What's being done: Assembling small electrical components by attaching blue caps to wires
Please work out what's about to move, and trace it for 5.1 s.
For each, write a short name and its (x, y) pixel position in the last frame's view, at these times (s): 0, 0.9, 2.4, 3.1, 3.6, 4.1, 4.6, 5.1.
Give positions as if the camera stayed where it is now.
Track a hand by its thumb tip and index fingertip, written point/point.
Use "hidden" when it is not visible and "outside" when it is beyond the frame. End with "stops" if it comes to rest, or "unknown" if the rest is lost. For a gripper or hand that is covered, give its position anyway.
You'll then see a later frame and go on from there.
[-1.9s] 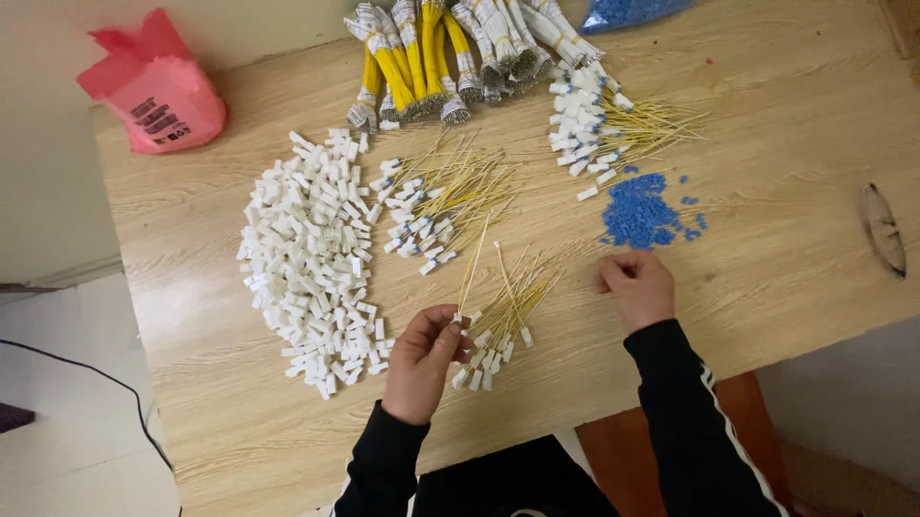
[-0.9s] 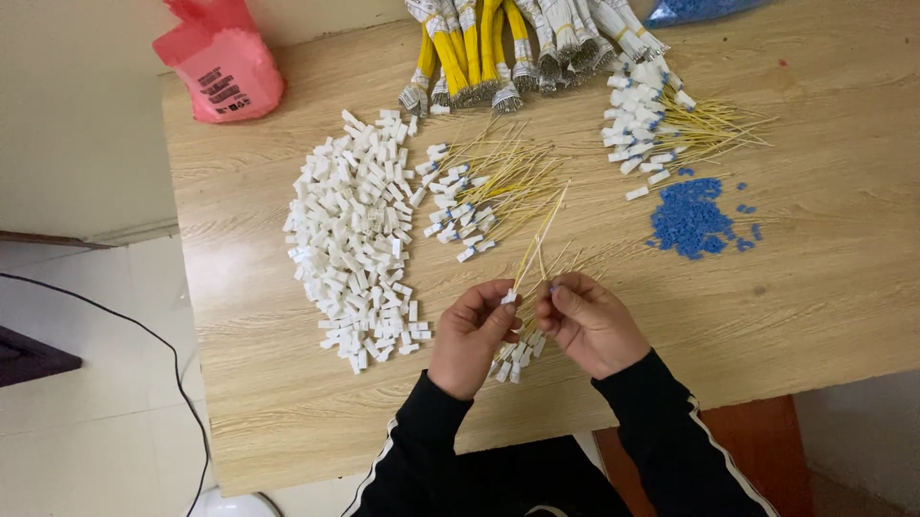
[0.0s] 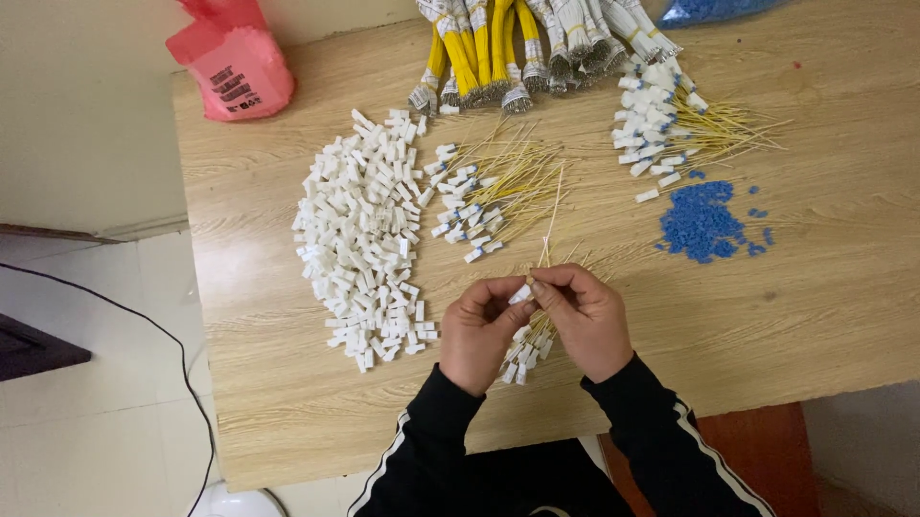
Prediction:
yellow wire with white connector: (525, 290) (523, 279) (484, 246) (484, 246) (484, 246) (484, 246) (484, 246) hidden
yellow wire with white connector: hidden hidden (528, 305) (533, 298) (512, 267) (524, 263) (524, 258) (482, 237)
small blue cap: hidden hidden hidden (611, 266) (573, 273) (524, 262) (525, 258) hidden
left hand: (532, 305)/(521, 280) (515, 287)/(517, 277) (518, 318)/(513, 306) (534, 312)/(532, 295) (491, 274)/(493, 266) (509, 279)/(514, 269) (510, 270)/(515, 262) (481, 250)/(451, 228)
right hand: (540, 284)/(536, 272) (538, 284)/(527, 264) (656, 250)/(664, 252) (618, 272)/(611, 257) (580, 275)/(574, 266) (529, 263)/(529, 258) (542, 258)/(526, 253) (649, 249)/(661, 234)

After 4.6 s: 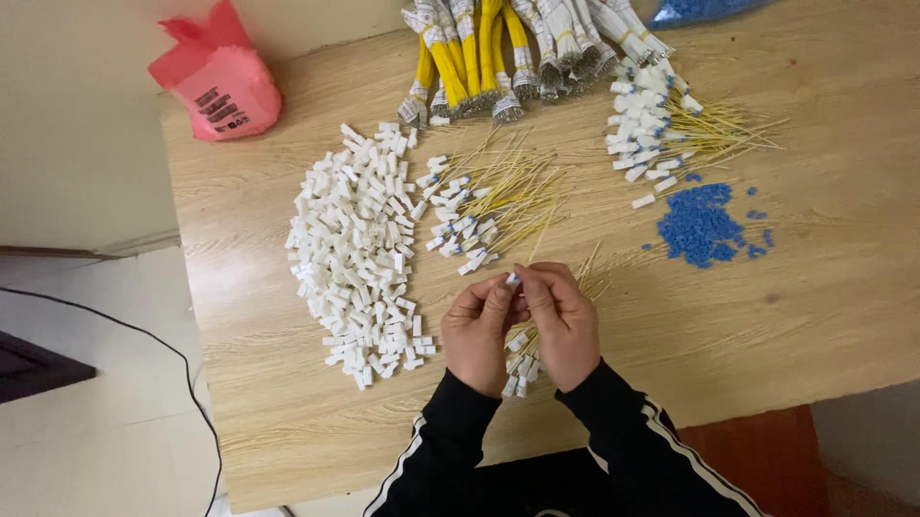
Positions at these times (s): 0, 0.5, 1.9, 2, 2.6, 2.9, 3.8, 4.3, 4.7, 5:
yellow wire with white connector: (517, 276) (475, 252) hidden hidden hidden hidden hidden hidden hidden hidden
yellow wire with white connector: hidden (502, 330) (512, 300) (515, 299) (518, 282) (526, 278) (532, 282) (538, 287) stops
small blue cap: hidden hidden (523, 301) (522, 297) (520, 281) (526, 277) (559, 278) (557, 282) (549, 286) (543, 286)
left hand: (504, 287)/(509, 278) (475, 265)/(443, 244) (501, 313)/(496, 290) (510, 317)/(501, 293) (511, 295)/(507, 280) (517, 292)/(512, 274) (515, 297)/(516, 282) (527, 300)/(526, 283) stops
right hand: (534, 278)/(518, 271) (646, 257)/(658, 241) (521, 307)/(522, 292) (521, 303)/(522, 290) (528, 292)/(519, 273) (532, 288)/(525, 266) (559, 282)/(559, 270) (559, 291)/(560, 276) (546, 294)/(551, 276) (544, 291)/(543, 279)

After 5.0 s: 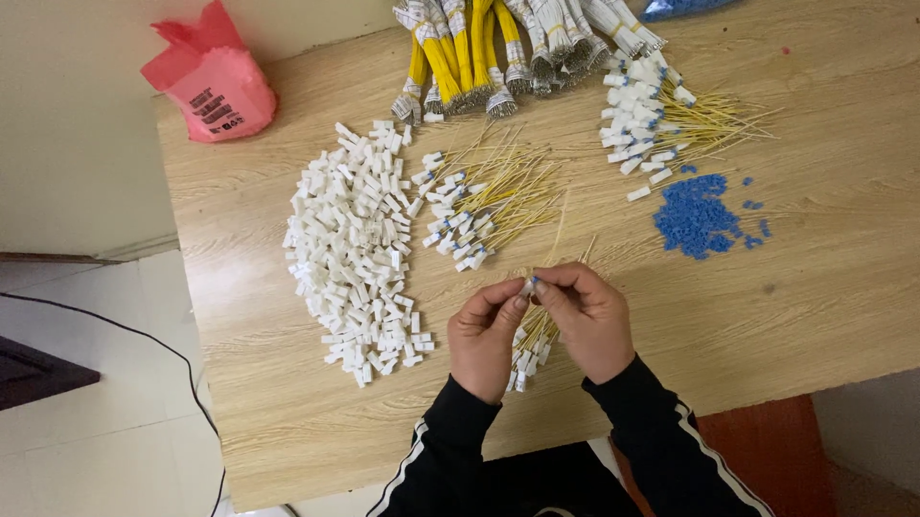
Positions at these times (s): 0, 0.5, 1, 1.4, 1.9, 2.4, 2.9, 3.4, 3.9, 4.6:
yellow wire with white connector: (530, 283) (515, 267) (483, 236) hidden hidden hidden hidden hidden hidden hidden
small blue cap: (536, 280) (516, 264) hidden hidden hidden hidden hidden hidden hidden hidden
small blue cap: hidden hidden hidden hidden hidden hidden (604, 281) (559, 288) (539, 292) (533, 286)
left hand: (523, 298)/(520, 282) (513, 275)/(509, 260) (484, 249)/(479, 228) (510, 354)/(494, 322) (531, 339)/(520, 320) (561, 329)/(548, 325) (576, 320)/(559, 314) (502, 290)/(500, 283) (488, 300)/(481, 276) (505, 303)/(501, 288)
right hand: (537, 285)/(537, 273) (524, 273)/(519, 260) (628, 246)/(640, 232) (656, 215)/(655, 208) (646, 222)/(655, 222) (611, 293)/(607, 282) (608, 284)/(601, 274) (566, 293)/(556, 278) (543, 295)/(527, 280) (539, 292)/(530, 276)

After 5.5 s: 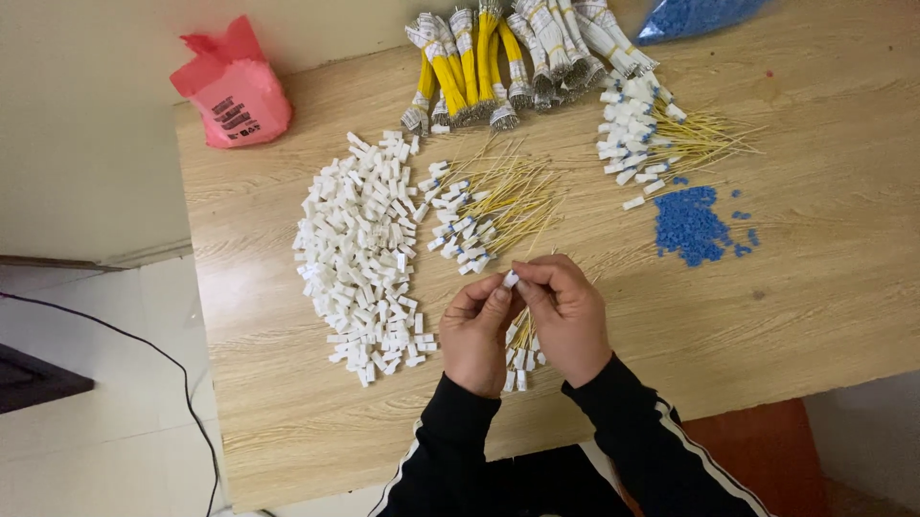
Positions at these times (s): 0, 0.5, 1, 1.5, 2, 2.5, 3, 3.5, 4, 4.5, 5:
yellow wire with white connector: (512, 279) (496, 255) (481, 260) (481, 260) (481, 260) hidden hidden hidden hidden hidden hidden
left hand: (504, 289)/(502, 281) (490, 269)/(486, 259) (527, 347)/(515, 329) (550, 359)/(535, 344) (553, 357)/(539, 355) (481, 283)/(474, 270) (485, 286)/(481, 275) (484, 282)/(483, 273) (483, 277)/(481, 271) (490, 272)/(486, 264) (489, 285)/(485, 263)
right hand: (522, 277)/(516, 265) (531, 268)/(530, 251) (669, 274)/(675, 261) (663, 274)/(668, 262) (652, 250)/(654, 253) (635, 256)/(639, 260) (489, 269)/(495, 258) (502, 273)/(495, 260) (501, 280)/(493, 251) (508, 274)/(499, 247) (660, 272)/(668, 261)

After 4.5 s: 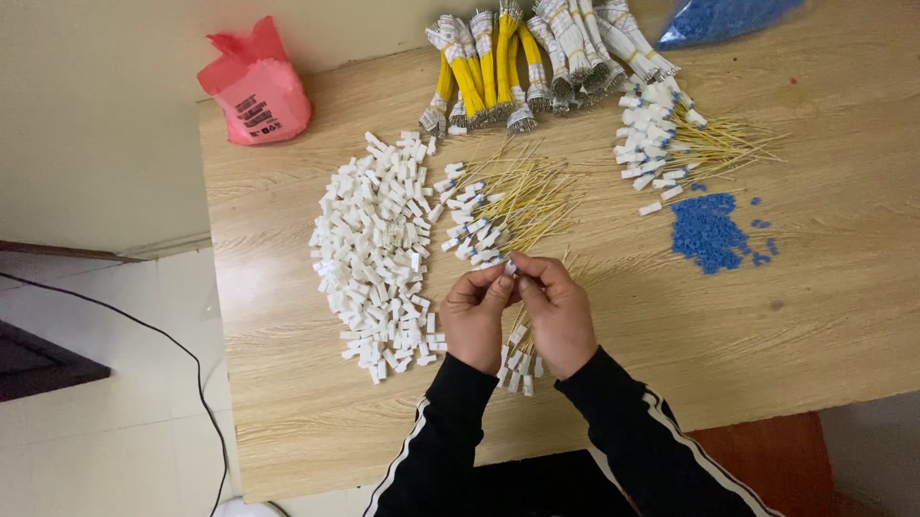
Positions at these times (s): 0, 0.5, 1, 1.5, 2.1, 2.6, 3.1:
yellow wire with white connector: hidden (527, 320) (527, 320) (527, 320) (527, 320) (528, 315) (528, 302)
small blue cap: hidden hidden hidden hidden (599, 274) (584, 285) (567, 287)
left hand: (506, 277)/(503, 269) (505, 289)/(501, 268) (521, 359)/(508, 330) (522, 350)/(508, 326) (510, 346)/(499, 338) (529, 334)/(518, 317) (524, 316)/(518, 305)
right hand: (525, 279)/(517, 252) (678, 282)/(686, 271) (683, 278)/(680, 265) (654, 260)/(662, 258) (599, 288)/(605, 277) (585, 295)/(588, 287) (566, 295)/(569, 285)

